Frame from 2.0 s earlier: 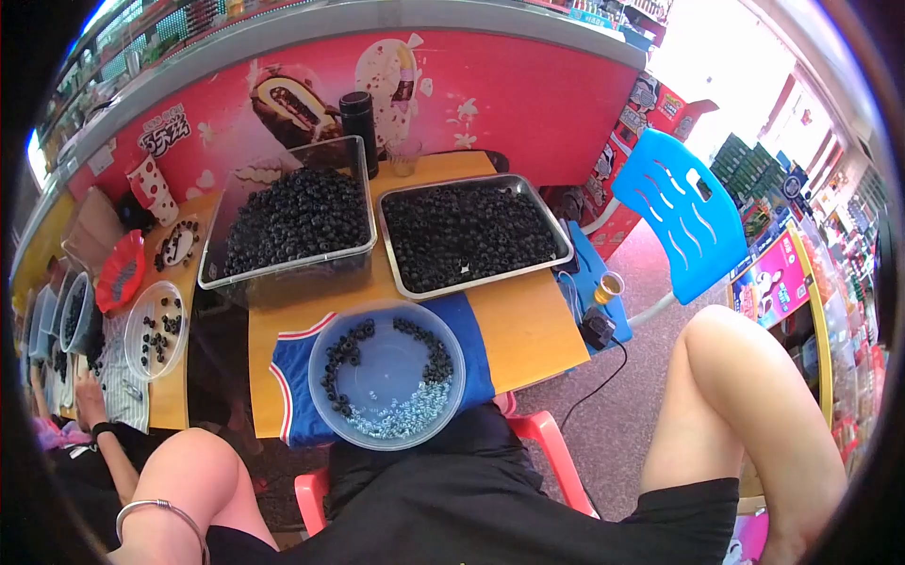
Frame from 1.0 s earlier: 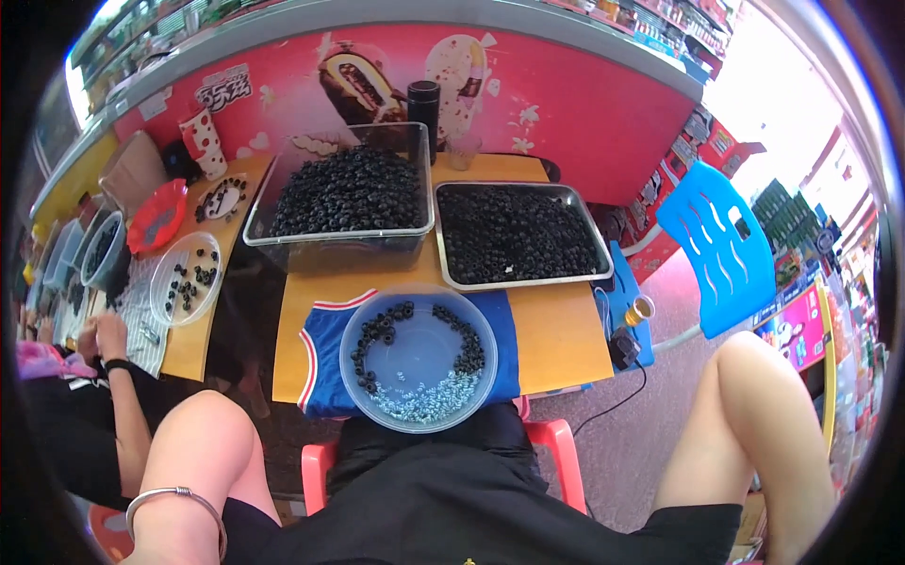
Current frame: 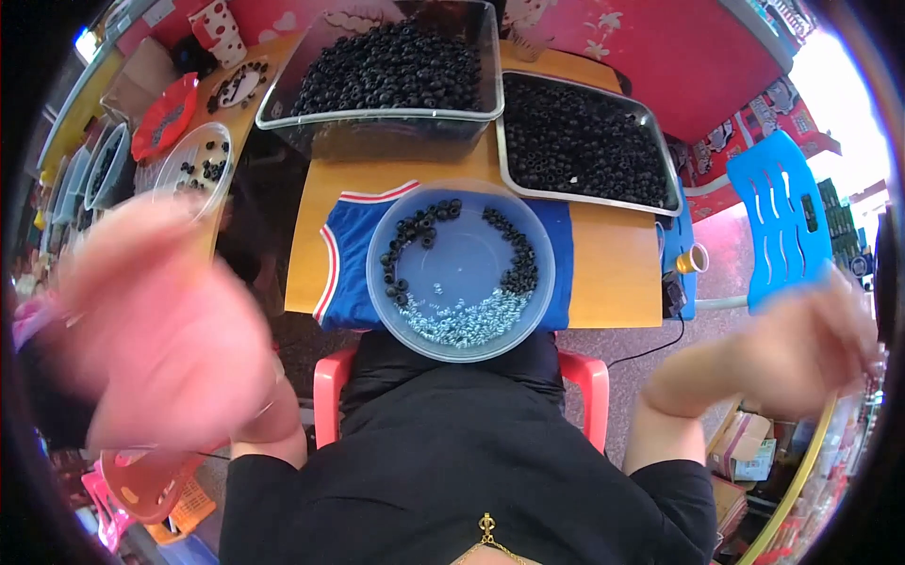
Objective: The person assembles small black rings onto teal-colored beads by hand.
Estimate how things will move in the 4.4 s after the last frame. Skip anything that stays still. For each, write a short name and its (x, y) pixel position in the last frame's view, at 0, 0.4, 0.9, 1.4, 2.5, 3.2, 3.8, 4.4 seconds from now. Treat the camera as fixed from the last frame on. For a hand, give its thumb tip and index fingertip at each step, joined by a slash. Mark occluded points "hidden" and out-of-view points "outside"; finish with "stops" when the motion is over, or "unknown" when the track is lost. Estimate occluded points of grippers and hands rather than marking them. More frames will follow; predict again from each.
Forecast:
black hollow bead: hidden hidden (421, 243) (424, 289) hidden (421, 297) hidden hidden

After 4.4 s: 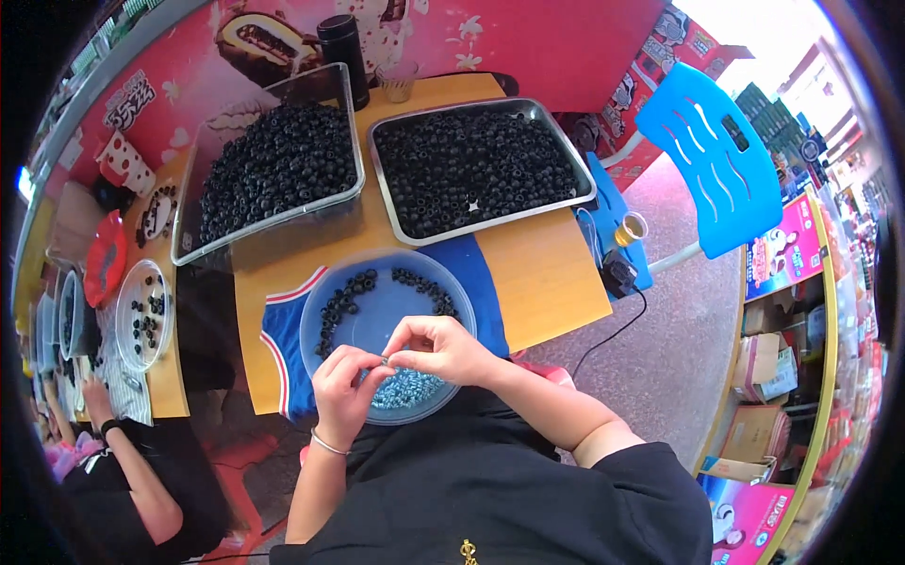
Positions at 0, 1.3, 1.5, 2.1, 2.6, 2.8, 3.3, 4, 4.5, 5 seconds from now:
small teal bead: (385, 360) (395, 342) (394, 345) hidden hidden hidden hidden hidden hidden hidden
left hand: (395, 366)/(381, 362) (369, 346)/(376, 324) (377, 348)/(381, 329) (382, 353)/(377, 335) (371, 344)/(374, 329) (367, 343)/(372, 327) (372, 353)/(378, 338) (373, 346)/(379, 329) stops
right hand: (396, 357)/(395, 352) (407, 342)/(406, 332) (408, 345)/(405, 336) (404, 353)/(401, 341) (436, 303)/(432, 296) (443, 316)/(437, 314) (436, 325)/(433, 318) (410, 344)/(399, 330) (408, 349)/(403, 338) (407, 354)/(403, 344)

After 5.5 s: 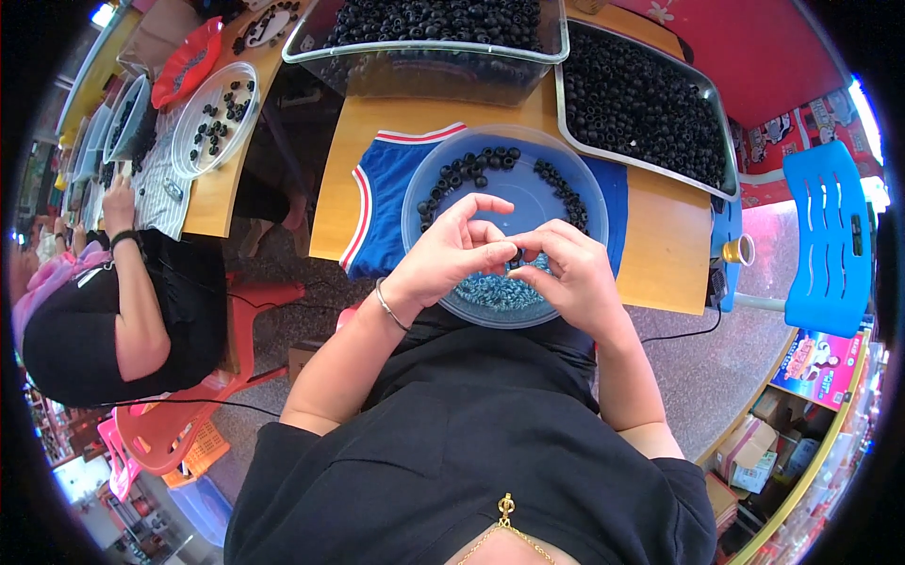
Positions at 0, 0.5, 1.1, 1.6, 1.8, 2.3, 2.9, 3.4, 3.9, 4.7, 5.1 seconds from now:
black hollow bead: hidden hidden hidden (500, 198) (515, 219) (524, 236) (530, 240) (515, 227) (515, 227) (525, 234) (526, 237)
small black ring: hidden hidden hidden hidden hidden hidden hidden hidden (545, 227) (536, 240) (535, 245)
left hand: (514, 242)/(514, 209) (511, 125)/(513, 110) (487, 182)/(491, 169) (500, 205)/(508, 193) (509, 216)/(517, 202) (512, 233)/(521, 221) (517, 232)/(529, 222) (507, 215)/(521, 209) (506, 216)/(521, 208) (511, 227)/(519, 217) (514, 231)/(523, 218)
right hand: (522, 270)/(520, 242) (552, 226)/(550, 197) (593, 196)/(576, 182) (571, 212)/(549, 200) (562, 223)/(541, 205) (537, 249)/(544, 232) (549, 241)/(559, 226) (553, 247)/(552, 241) (558, 231)/(553, 216) (544, 242)/(549, 228) (542, 246)/(549, 234)

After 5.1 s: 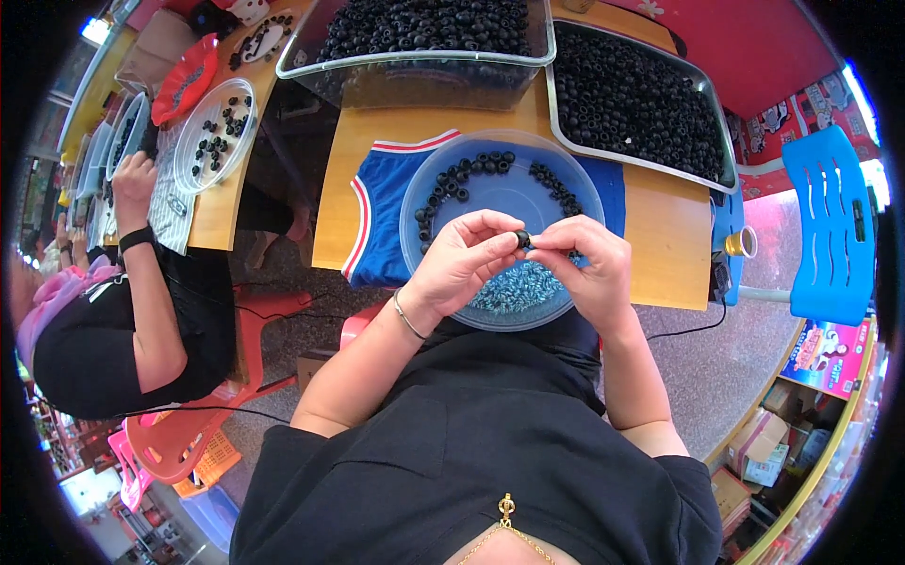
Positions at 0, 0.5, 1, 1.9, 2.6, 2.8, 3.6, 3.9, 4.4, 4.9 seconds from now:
left hand: (509, 234)/(518, 221) (510, 232)/(521, 221) (518, 237)/(526, 219) (508, 105)/(519, 74) (494, 215)/(496, 207) (505, 225)/(512, 214) (524, 258)/(524, 247) (526, 269)/(522, 251) (529, 257)/(526, 246) (510, 257)/(517, 243)
right hand: (538, 248)/(544, 236) (536, 253)/(544, 243) (531, 264)/(534, 241) (564, 228)/(556, 209) (544, 265)/(540, 252) (545, 260)/(539, 250) (544, 253)/(545, 247) (549, 251)/(552, 240) (545, 251)/(551, 245) (555, 253)/(551, 243)

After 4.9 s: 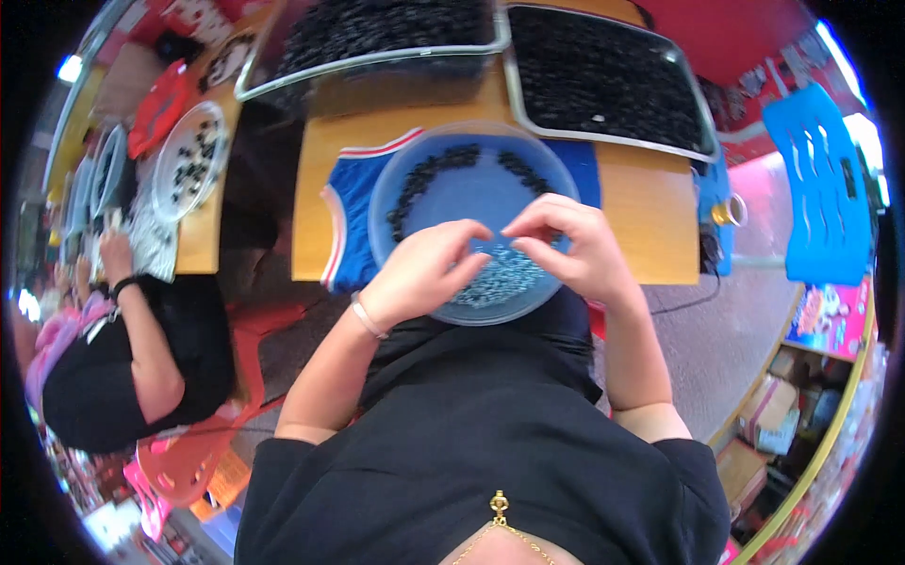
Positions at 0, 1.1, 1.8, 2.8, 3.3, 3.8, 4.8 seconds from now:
black hollow bead: hidden (488, 228) (492, 229) (470, 218) (469, 219) (483, 221) (478, 240)
left hand: (478, 251)/(485, 236) (477, 221)/(483, 210) (486, 225)/(484, 214) (464, 219)/(474, 200) (455, 211)/(471, 199) (469, 218)/(479, 205) (476, 232)/(477, 190)
right hand: (522, 242)/(517, 232) (513, 236)/(517, 227) (508, 241)/(515, 233) (539, 206)/(534, 202) (526, 225)/(517, 211) (511, 222)/(504, 207) (485, 255)/(481, 222)

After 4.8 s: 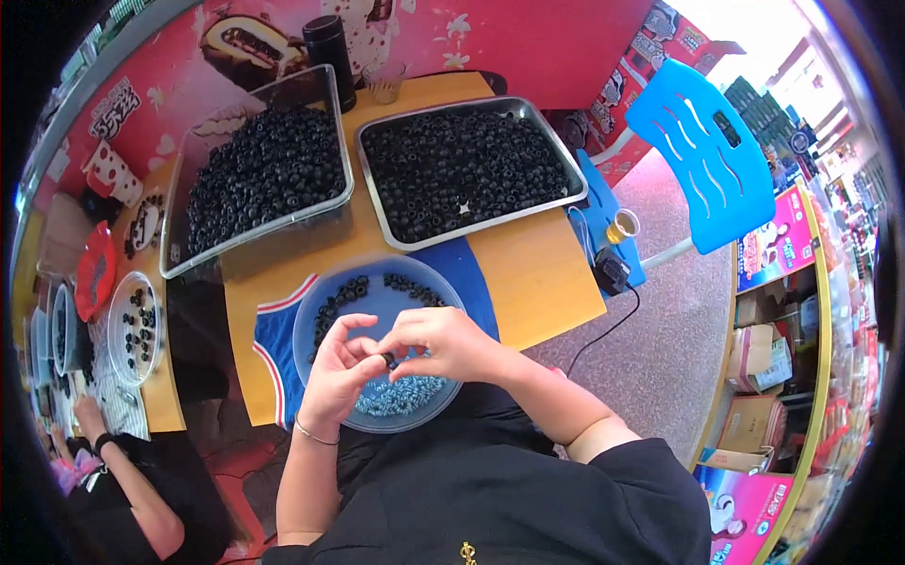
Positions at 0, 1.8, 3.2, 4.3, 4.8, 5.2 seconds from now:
black hollow bead: hidden hidden (398, 361) (382, 338) (380, 346) (387, 348)
small black ring: hidden hidden hidden hidden (406, 327) (400, 348)
left hand: (384, 355)/(377, 318) (400, 379)/(391, 368) (410, 375)/(391, 346) (370, 335)/(383, 318) (370, 349)/(376, 330) (376, 350)/(378, 334)
right hand: (398, 370)/(386, 346) (418, 357)/(418, 351) (408, 365)/(413, 349) (430, 333)/(422, 327) (414, 333)/(398, 321) (409, 352)/(404, 339)

